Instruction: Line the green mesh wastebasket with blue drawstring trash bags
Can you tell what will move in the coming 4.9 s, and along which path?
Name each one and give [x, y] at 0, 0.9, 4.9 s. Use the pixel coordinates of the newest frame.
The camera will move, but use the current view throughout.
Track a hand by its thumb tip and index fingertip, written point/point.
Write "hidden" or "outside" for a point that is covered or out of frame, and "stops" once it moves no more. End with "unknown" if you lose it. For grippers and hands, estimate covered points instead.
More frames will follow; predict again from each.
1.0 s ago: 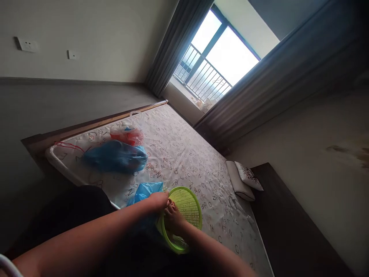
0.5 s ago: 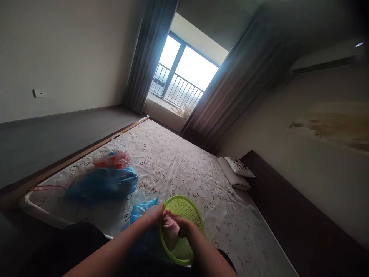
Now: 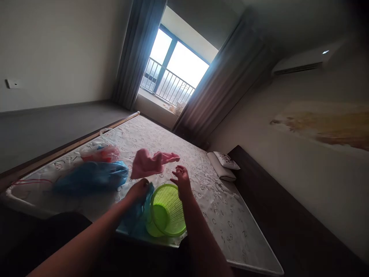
blue drawstring trash bag: [137, 212] [159, 204] [176, 205]
pink cloth: [150, 163] [143, 171] [143, 171]
left hand: [151, 185]/[150, 186] [138, 178]/[139, 172] [154, 195]/[153, 190]
right hand: [175, 169]/[175, 168] [202, 195]/[199, 194] [203, 209]/[205, 210]

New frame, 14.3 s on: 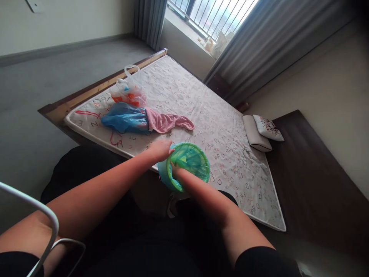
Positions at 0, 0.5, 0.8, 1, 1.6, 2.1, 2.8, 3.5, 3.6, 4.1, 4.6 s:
green mesh wastebasket: [186, 167] [185, 166] [184, 165] [182, 167] [184, 165] [184, 164] [179, 162] [181, 164] [181, 164] [182, 165] [180, 162]
blue drawstring trash bag: [187, 165] [186, 164] [185, 163] [183, 164] [185, 162] [186, 162] [181, 159] [182, 161] [183, 162] [183, 163] [181, 160]
left hand: [174, 150]/[170, 144] [175, 152]/[173, 145] [172, 154]/[170, 149] [164, 147]/[162, 140] [165, 147]/[162, 140] [175, 169]/[172, 147] [175, 155]/[168, 142] [169, 158]/[165, 144] [169, 158]/[165, 144] [168, 160]/[165, 147] [165, 146]/[164, 141]

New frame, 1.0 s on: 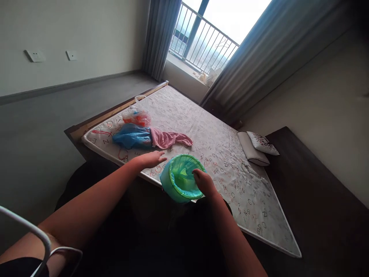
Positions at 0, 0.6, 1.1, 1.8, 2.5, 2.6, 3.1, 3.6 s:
left hand: [167, 159]/[165, 154] [168, 160]/[165, 154] [177, 178]/[174, 160] [177, 167]/[170, 155] [171, 169]/[168, 157] [171, 170]/[168, 158] [170, 171]/[167, 160] [168, 159]/[167, 154]
right hand: [197, 176]/[195, 176] [220, 180]/[213, 178] [211, 177]/[203, 175] [206, 176]/[202, 172] [200, 175]/[200, 171] stops

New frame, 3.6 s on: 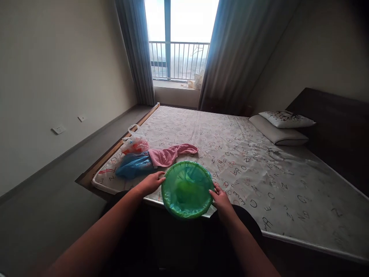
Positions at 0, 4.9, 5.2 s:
green mesh wastebasket: [187, 190] [176, 205] [160, 232]
blue drawstring trash bag: [187, 189] [181, 180] [185, 182]
right hand: [207, 189]/[209, 182] [200, 195]/[205, 200] [215, 193]/[213, 189]

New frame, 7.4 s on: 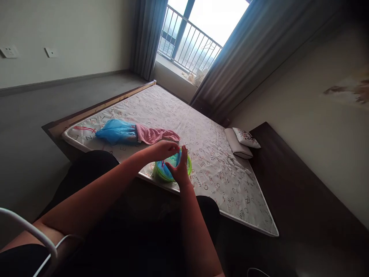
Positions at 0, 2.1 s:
blue drawstring trash bag: [171, 162] [141, 136]
left hand: [178, 151]/[176, 153] [164, 167]/[162, 155]
right hand: [167, 162]/[181, 147] [147, 146]/[148, 128]

